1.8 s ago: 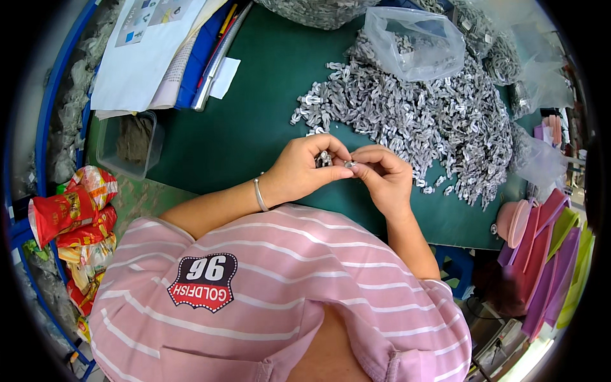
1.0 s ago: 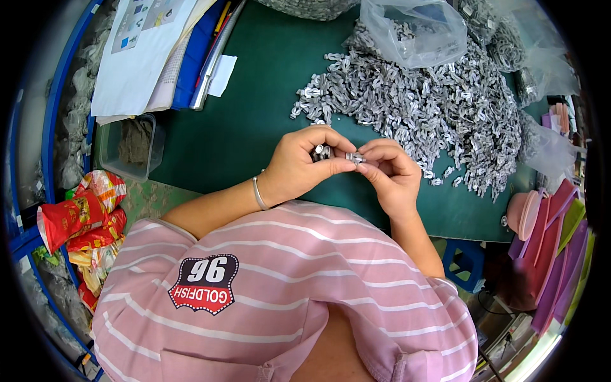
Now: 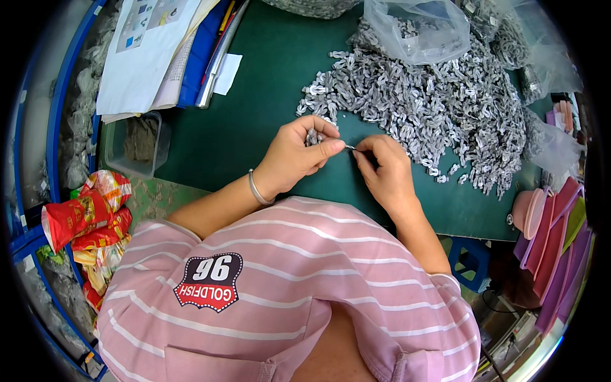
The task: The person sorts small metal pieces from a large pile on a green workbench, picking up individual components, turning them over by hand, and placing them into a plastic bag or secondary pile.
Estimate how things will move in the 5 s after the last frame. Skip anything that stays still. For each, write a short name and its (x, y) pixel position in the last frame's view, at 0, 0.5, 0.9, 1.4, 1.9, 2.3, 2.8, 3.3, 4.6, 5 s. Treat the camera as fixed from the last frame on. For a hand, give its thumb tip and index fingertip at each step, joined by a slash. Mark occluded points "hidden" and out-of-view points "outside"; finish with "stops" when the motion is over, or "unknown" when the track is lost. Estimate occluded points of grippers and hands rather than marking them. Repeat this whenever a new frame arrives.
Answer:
handful of small metal clips: (313, 138) (321, 146) (324, 147) (312, 140) (264, 111) outside hidden hidden hidden hidden
small metal clip: (350, 147) (351, 156) (359, 158) (329, 132) hidden hidden hidden hidden hidden hidden
left hand: (339, 141)/(336, 136) (345, 155)/(344, 145) (351, 165)/(351, 146) (315, 127)/(326, 120) (268, 82)/(277, 77) unknown
right hand: (359, 155)/(364, 148) (364, 156)/(359, 152) (365, 164)/(377, 151) (367, 142)/(373, 132) (354, 161)/(335, 147) (353, 154)/(348, 139) (375, 151)/(376, 145) (363, 156)/(369, 152) (351, 151)/(354, 145) (356, 158)/(362, 154)

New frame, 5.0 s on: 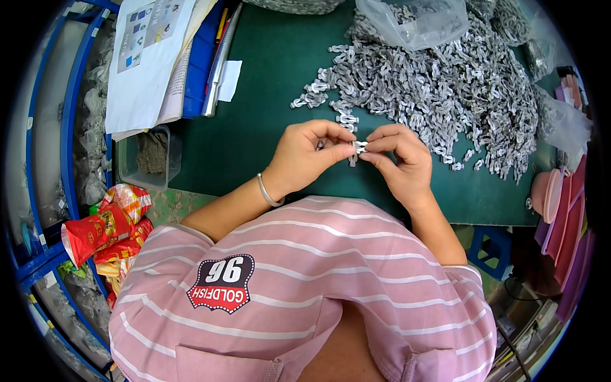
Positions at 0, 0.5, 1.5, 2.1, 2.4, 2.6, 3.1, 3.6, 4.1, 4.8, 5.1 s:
handful of small metal clips: (320, 145) (312, 150) hidden (310, 144) (315, 143) (324, 146) (322, 156) (324, 147) (307, 143) (294, 135) (314, 117)
left hand: (351, 150)/(350, 140) (329, 116)/(337, 129) (335, 135)/(345, 126) (313, 115)/(328, 121) (333, 130)/(337, 134) (350, 153)/(348, 140) (343, 142)/(353, 140) (349, 156)/(346, 145) (311, 122)/(321, 121) (302, 105)/(312, 106) (334, 114)/(337, 106)
right hand: (367, 153)/(372, 148) (372, 151)/(363, 144) (379, 143)/(375, 135) (385, 138)/(378, 131) (371, 147)/(371, 141) (370, 150)/(373, 146) (375, 147)/(380, 142) (366, 158)/(369, 151) (361, 133)/(356, 121) (380, 115)/(376, 105) (370, 86)/(369, 79)

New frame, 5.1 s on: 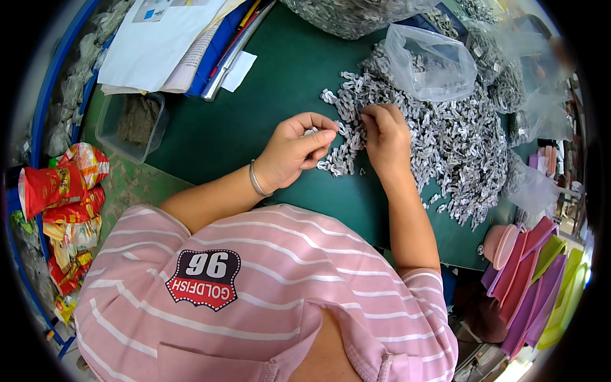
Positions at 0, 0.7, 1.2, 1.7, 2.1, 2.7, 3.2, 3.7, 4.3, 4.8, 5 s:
handful of small metal clips: (310, 133) (315, 145) (310, 149) (318, 120) (326, 141) (327, 142) (313, 136) (322, 132) (319, 144) (303, 132) (303, 109)
small metal clip: hidden hidden hidden hidden (349, 150) (362, 148) hidden hidden hidden hidden hidden
left hand: (330, 134)/(334, 128) (340, 152)/(345, 143) (331, 121)/(339, 131) (344, 130)/(340, 125) (347, 156)/(348, 147) (349, 151)/(351, 146) (336, 117)/(336, 121) (345, 141)/(341, 139) (341, 127)/(347, 128) (326, 101)/(330, 116) (321, 74)/(325, 90)
right hand: (365, 117)/(367, 111) (357, 159)/(375, 145) (379, 141)/(381, 135) (351, 149)/(361, 142) (351, 150)/(361, 137) (360, 154)/(386, 135) (373, 130)/(380, 123) (357, 135)/(360, 131) (359, 143)/(379, 122) (355, 151)/(358, 141) (359, 143)/(364, 138)

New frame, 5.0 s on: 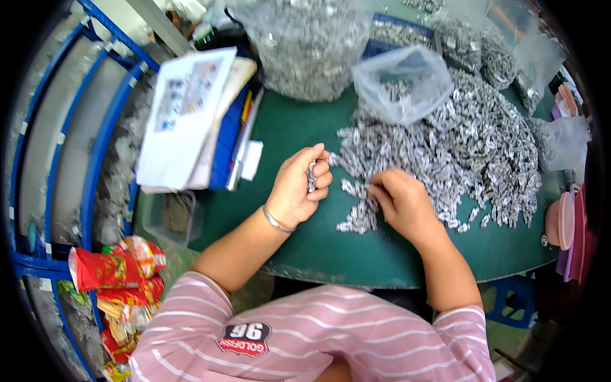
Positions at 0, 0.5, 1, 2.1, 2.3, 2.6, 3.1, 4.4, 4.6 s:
handful of small metal clips: hidden hidden hidden hidden hidden (336, 167) (349, 191) (336, 171) (347, 186)
small metal clip: hidden hidden (373, 171) (374, 176) (361, 176) hidden hidden hidden hidden
small metal clip: hidden hidden hidden hidden hidden hidden hidden (372, 221) (377, 194)
left hand: (317, 140)/(325, 153) outside (369, 180)/(367, 170) (359, 174)/(370, 170) (348, 158)/(365, 165) (351, 162)/(353, 168) (375, 207)/(370, 189) (356, 170)/(359, 169) (374, 198)/(369, 186)
right hand: (376, 191)/(378, 185) (372, 182)/(371, 175) (386, 173)/(388, 168) (379, 188)/(391, 171) (385, 183)/(387, 176) (378, 205)/(382, 199) (379, 196)/(381, 191) (379, 223)/(385, 214) (381, 204)/(384, 199)

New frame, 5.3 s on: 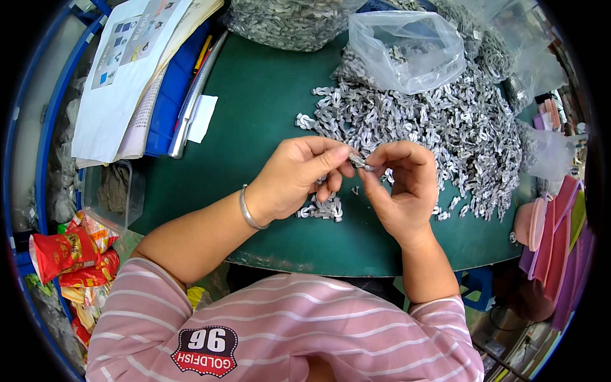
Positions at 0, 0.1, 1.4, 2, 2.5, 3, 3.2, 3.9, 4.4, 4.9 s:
handful of small metal clips: (322, 179) (322, 180) (320, 162) (320, 164) (309, 140) (313, 151) (313, 148) (285, 123) (313, 148) (300, 133)
small metal clip: hidden hidden hidden hidden hidden hidden hidden (324, 159) (351, 149) (342, 137)
left hand: (342, 148)/(355, 157) (342, 151)/(355, 160) (350, 180)/(349, 158) (331, 131)/(348, 137) (344, 151)/(338, 133) (348, 159)/(349, 146) (343, 147)/(349, 142) (314, 110)/(318, 117) (352, 165)/(345, 142) (333, 133)/(339, 126)
right hand: (365, 170)/(385, 150) (363, 172)/(383, 151) (364, 171)/(362, 163) (369, 163)/(377, 156) (358, 163)/(356, 158) (365, 163)/(367, 149) (362, 164)/(383, 147) (340, 167)/(338, 158) (368, 152)/(363, 143) (351, 167)/(352, 153)

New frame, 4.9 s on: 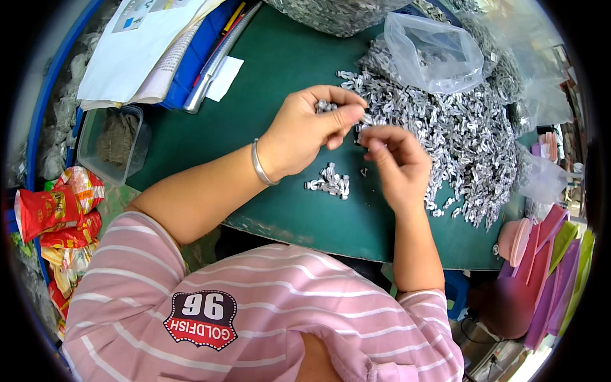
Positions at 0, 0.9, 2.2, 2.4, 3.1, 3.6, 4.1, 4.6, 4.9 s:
handful of small metal clips: (326, 107) (330, 116) (329, 130) (338, 127) (336, 133) (331, 126) (330, 129) (334, 127) (336, 133)
small metal clip: hidden hidden (366, 168) (378, 146) (374, 143) (371, 133) (363, 129) (369, 140) (375, 144)
left hand: (358, 113)/(363, 108) (362, 120)/(368, 120) (348, 104)/(356, 118) (367, 135)/(364, 141) (368, 152)/(371, 136) (360, 122)/(368, 121) (355, 113)/(364, 116) (365, 144)/(364, 133) (369, 155)/(371, 136)
right hand: (366, 149)/(369, 136) (377, 142)/(380, 136) (364, 176)/(375, 164) (381, 153)/(387, 147) (381, 155)/(389, 146) (370, 158)/(369, 149) (380, 147)/(380, 143) (380, 151)/(383, 144) (377, 153)/(385, 141)

